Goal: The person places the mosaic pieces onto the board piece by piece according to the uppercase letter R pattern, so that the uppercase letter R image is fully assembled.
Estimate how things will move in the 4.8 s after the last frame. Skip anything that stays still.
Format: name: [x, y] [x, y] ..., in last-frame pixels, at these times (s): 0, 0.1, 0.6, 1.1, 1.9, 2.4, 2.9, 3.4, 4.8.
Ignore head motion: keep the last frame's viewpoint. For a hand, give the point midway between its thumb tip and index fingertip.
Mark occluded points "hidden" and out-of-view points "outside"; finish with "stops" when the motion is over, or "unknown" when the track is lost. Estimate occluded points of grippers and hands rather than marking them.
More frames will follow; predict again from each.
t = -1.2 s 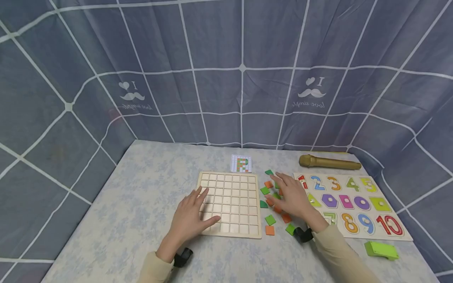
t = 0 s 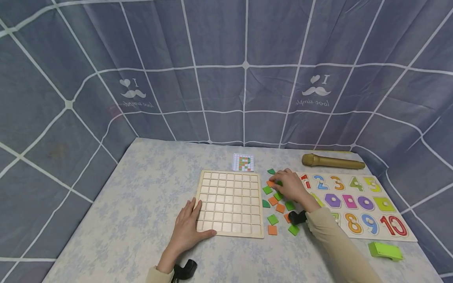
orange square mosaic tile: [271, 184] [271, 184] [272, 183] [273, 184] [232, 180] [223, 183] stops
right hand: [269, 184] [268, 184] [270, 184] [270, 184] [230, 181] [220, 183] [220, 182] [221, 183] [256, 180]

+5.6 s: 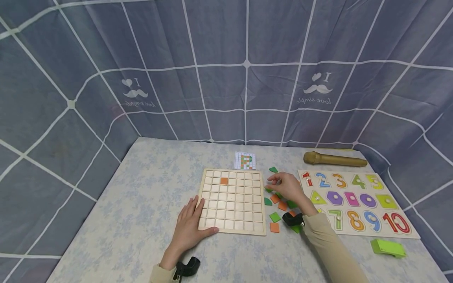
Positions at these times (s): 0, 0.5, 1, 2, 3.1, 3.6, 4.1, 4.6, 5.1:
green square mosaic tile: [269, 189] [269, 186] [270, 186] [229, 185] [222, 189] stops
right hand: [265, 185] [265, 188] [266, 188] [227, 186] [221, 187] [221, 189] [221, 189] [236, 181] [265, 175]

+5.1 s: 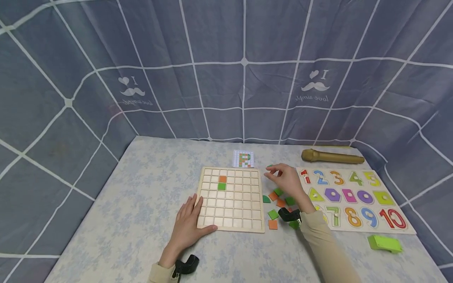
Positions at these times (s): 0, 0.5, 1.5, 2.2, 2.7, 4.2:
orange square mosaic tile: [285, 187] [285, 187] [286, 187] [270, 184] [232, 189] [220, 195]
right hand: [263, 173] [280, 179] [285, 189] [267, 185] [229, 189] [219, 195]

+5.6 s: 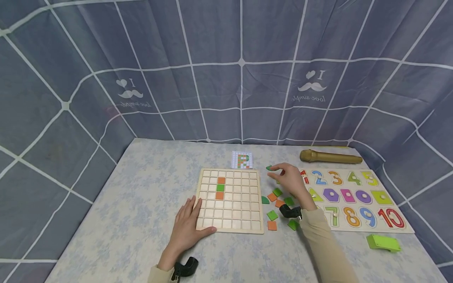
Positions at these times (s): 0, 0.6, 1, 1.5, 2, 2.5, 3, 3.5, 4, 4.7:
green square mosaic tile: [280, 181] [280, 181] [279, 180] [280, 180] [268, 183] [228, 197] [218, 201] stops
right hand: [267, 172] [276, 178] [277, 179] [278, 181] [265, 185] [227, 198] [216, 202] [217, 204] [217, 205] [242, 186]

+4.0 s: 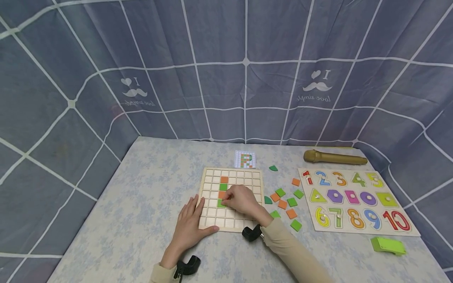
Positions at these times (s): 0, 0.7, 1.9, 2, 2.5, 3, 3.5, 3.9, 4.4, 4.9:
orange square mosaic tile: [296, 182] [296, 182] [296, 182] [296, 182] [296, 181] [294, 181] [284, 182] [262, 187] [229, 205] [220, 210]
right hand: [220, 204] [244, 186] [291, 178] [291, 179] [291, 181] [290, 182] [281, 183] [258, 189] [225, 206] [218, 211]

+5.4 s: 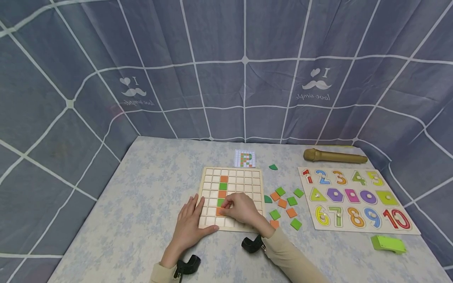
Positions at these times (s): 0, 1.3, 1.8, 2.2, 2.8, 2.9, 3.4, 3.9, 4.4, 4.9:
green square mosaic tile: [280, 192] [280, 192] [280, 192] [280, 192] [280, 191] [280, 191] [280, 191] [282, 190] [273, 190] [231, 209]
right hand: [218, 212] [235, 197] [265, 182] [276, 181] [277, 188] [277, 188] [277, 191] [279, 193] [269, 194] [227, 213]

